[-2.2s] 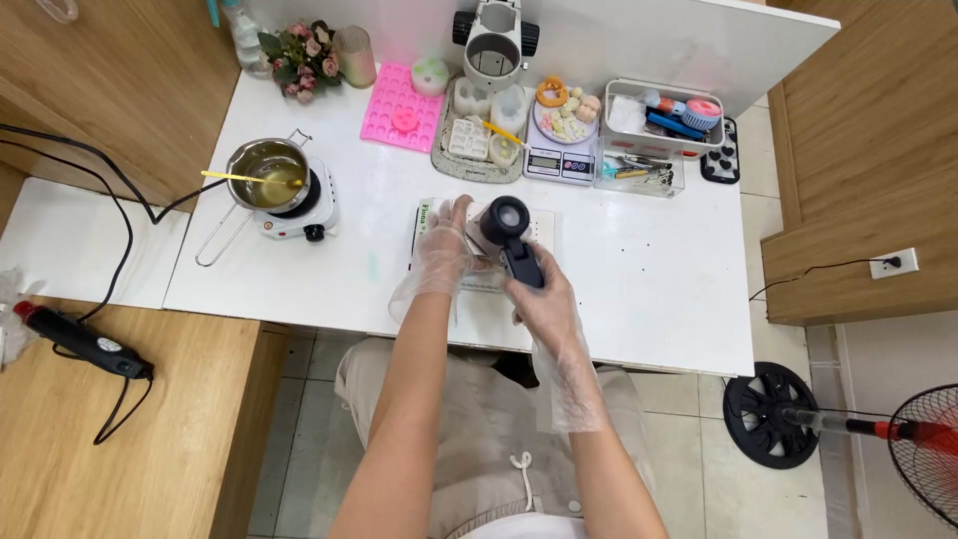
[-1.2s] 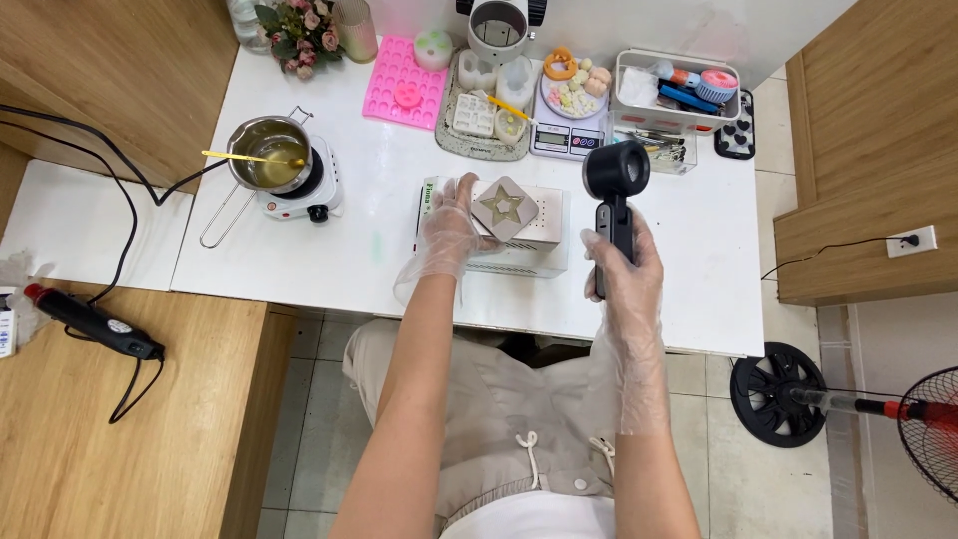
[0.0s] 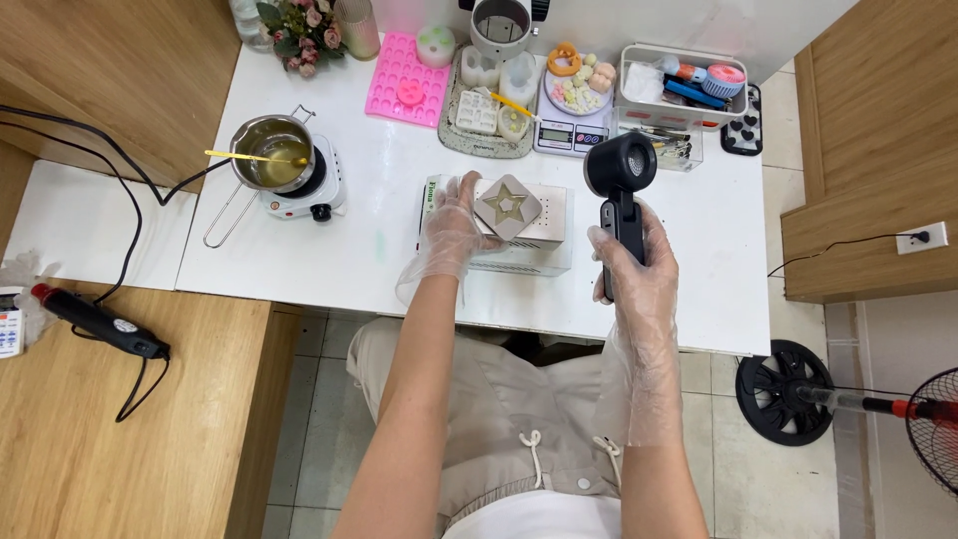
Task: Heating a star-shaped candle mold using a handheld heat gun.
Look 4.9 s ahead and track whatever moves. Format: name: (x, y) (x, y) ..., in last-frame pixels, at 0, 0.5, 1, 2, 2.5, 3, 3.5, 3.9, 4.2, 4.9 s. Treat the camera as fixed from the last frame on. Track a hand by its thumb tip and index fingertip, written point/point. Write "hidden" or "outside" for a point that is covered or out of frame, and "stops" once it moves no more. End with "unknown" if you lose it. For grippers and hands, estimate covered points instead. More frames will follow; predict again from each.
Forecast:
black handheld blower with round head: (621, 208) (614, 213) (607, 222) (598, 231) (587, 232) (602, 228) (615, 226) (616, 230) (611, 230) (600, 229)
right hand: (594, 234)/(620, 205) (596, 233)/(613, 209) (591, 240)/(609, 213) (584, 249)/(600, 230) (576, 252)/(589, 230) (591, 246)/(598, 225) (610, 247)/(608, 221) (611, 249)/(611, 226) (607, 249)/(608, 225) (595, 247)/(596, 224)

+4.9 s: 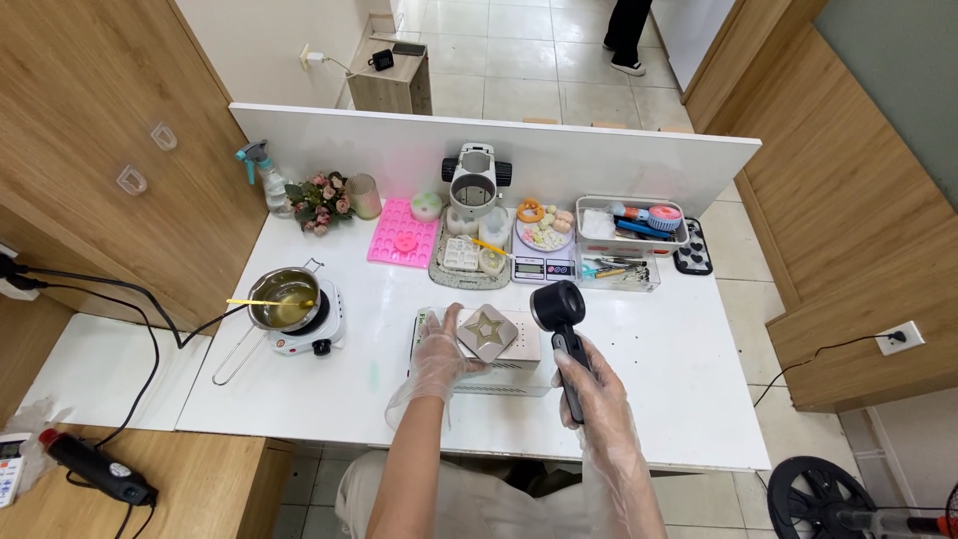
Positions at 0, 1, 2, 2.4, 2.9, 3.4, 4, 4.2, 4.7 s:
black handheld blower with round head: (566, 341) (574, 343) (576, 336) (572, 331) (564, 313) (541, 287) (516, 287) (510, 292) (528, 300)
right hand: (561, 358)/(565, 338) (572, 359)/(572, 341) (575, 349)/(572, 336) (564, 347)/(565, 334) (557, 327)/(560, 312) (521, 308)/(544, 284) (499, 317)/(524, 280) (495, 326)/(521, 282) (515, 324)/(536, 295)

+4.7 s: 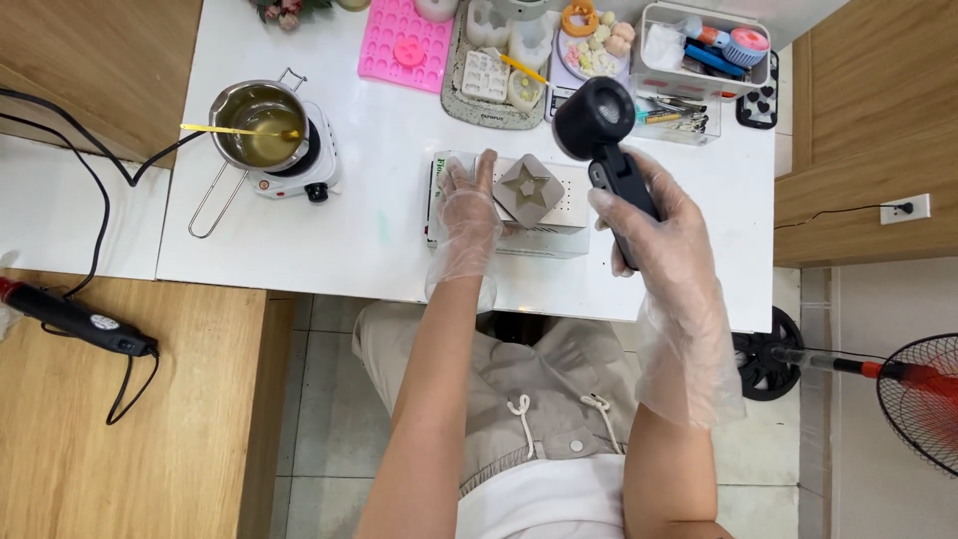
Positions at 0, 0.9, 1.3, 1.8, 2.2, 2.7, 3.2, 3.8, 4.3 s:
black handheld blower with round head: (611, 165) (679, 173) (671, 171) (667, 170) (660, 171) (642, 179) (627, 180) (653, 182) (605, 181)
left hand: (503, 231)/(487, 151) (503, 233)/(469, 142) stops
right hand: (595, 201)/(616, 157) (689, 186)/(671, 167) (681, 185)/(658, 169) (681, 181)/(656, 172) (672, 179)/(648, 169) (650, 186)/(629, 178) (635, 196)/(618, 180) (662, 192)/(644, 182) (610, 198)/(598, 181)

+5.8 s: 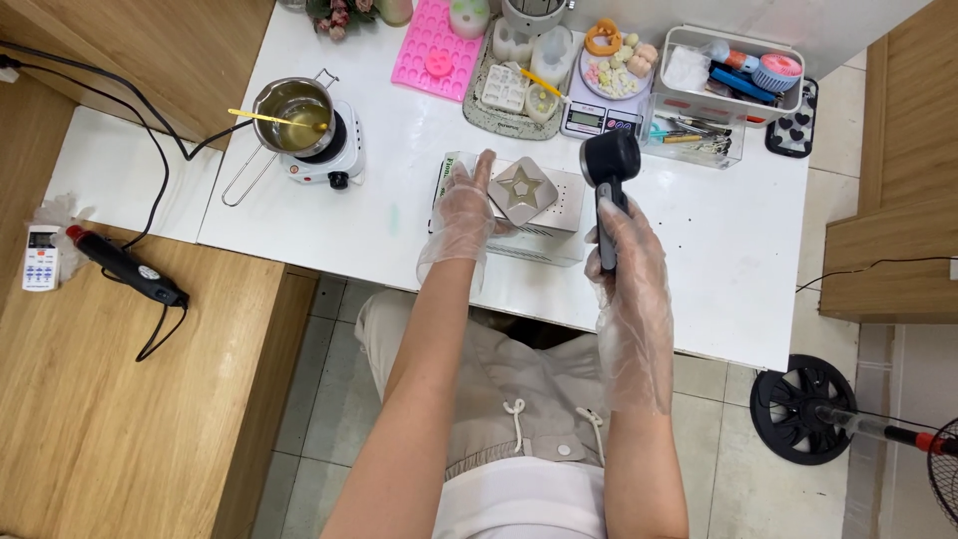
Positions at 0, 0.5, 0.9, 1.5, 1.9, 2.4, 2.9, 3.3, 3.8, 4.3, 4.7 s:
black handheld blower with round head: (609, 195) (627, 191) (609, 194) (631, 197) (612, 197) (625, 196) (654, 192) (594, 187) (669, 195) (635, 196) (657, 195)
right hand: (607, 203)/(600, 195) (623, 200)/(621, 192) (602, 205)/(603, 194) (624, 205)/(624, 198) (611, 210)/(609, 198) (622, 207)/(618, 198) (650, 198)/(644, 194) (592, 203)/(586, 191) (649, 214)/(654, 199) (622, 212)/(619, 209) (629, 213)/(636, 199)

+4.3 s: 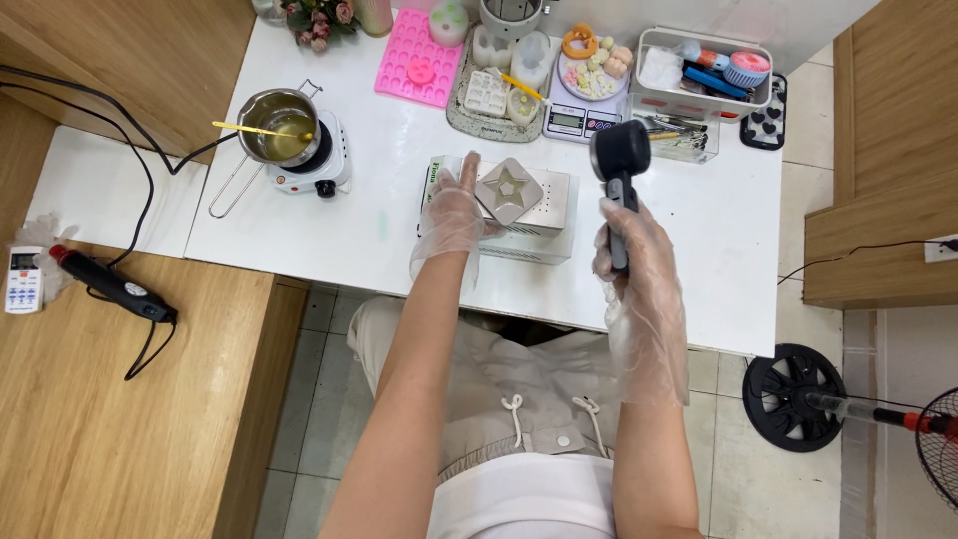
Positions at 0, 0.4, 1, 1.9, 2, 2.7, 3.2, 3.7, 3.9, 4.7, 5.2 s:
black handheld blower with round head: (620, 189) (641, 188) (679, 177) (605, 190) (590, 197) (610, 190) (612, 198) (614, 199) (594, 205) (590, 204) (559, 203)
right hand: (608, 204)/(604, 203) (614, 206)/(620, 192) (647, 198)/(647, 199) (584, 220)/(595, 194) (572, 228)/(580, 201) (588, 218)/(594, 207) (589, 224)/(599, 221) (593, 224)/(601, 208) (576, 233)/(584, 217) (566, 232)/(582, 217) (537, 240)/(556, 202)

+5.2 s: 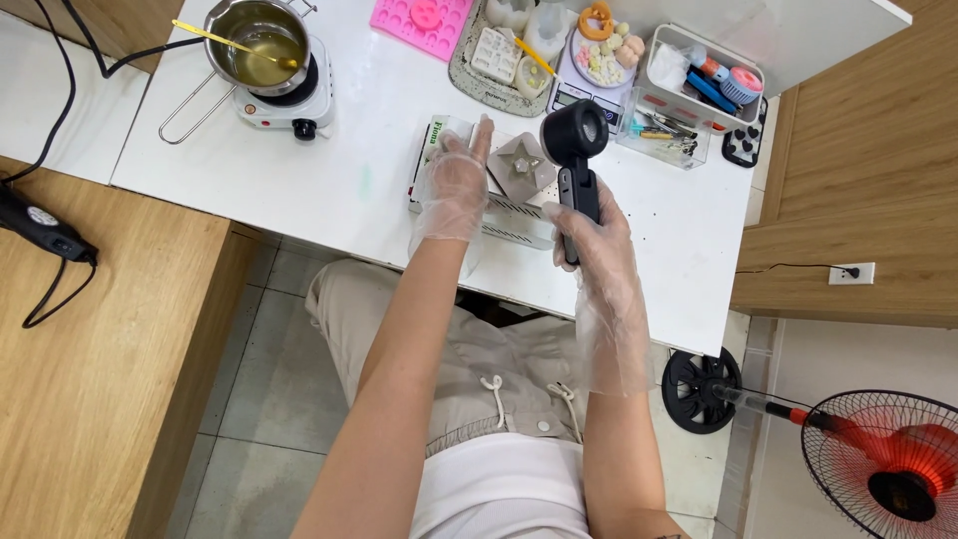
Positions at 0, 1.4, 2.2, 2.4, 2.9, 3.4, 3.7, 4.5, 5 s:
black handheld blower with round head: (576, 177) (593, 186) (602, 188) (603, 186) (596, 189) (579, 183) (591, 185) (594, 186) (572, 184)
left hand: (469, 193)/(485, 116) (470, 190)/(486, 113) (465, 194)/(481, 113) (468, 196)/(480, 114) (460, 182)/(482, 115) (481, 164)/(458, 118) (465, 190)/(486, 113) (474, 203)/(484, 114) (460, 191)/(481, 119)
right hand: (551, 211)/(568, 175) (576, 213)/(583, 188) (583, 213)/(593, 191) (585, 212)/(591, 194) (578, 215)/(585, 193) (561, 215)/(567, 188) (574, 213)/(584, 188) (580, 213)/(585, 191) (559, 214)/(559, 191)

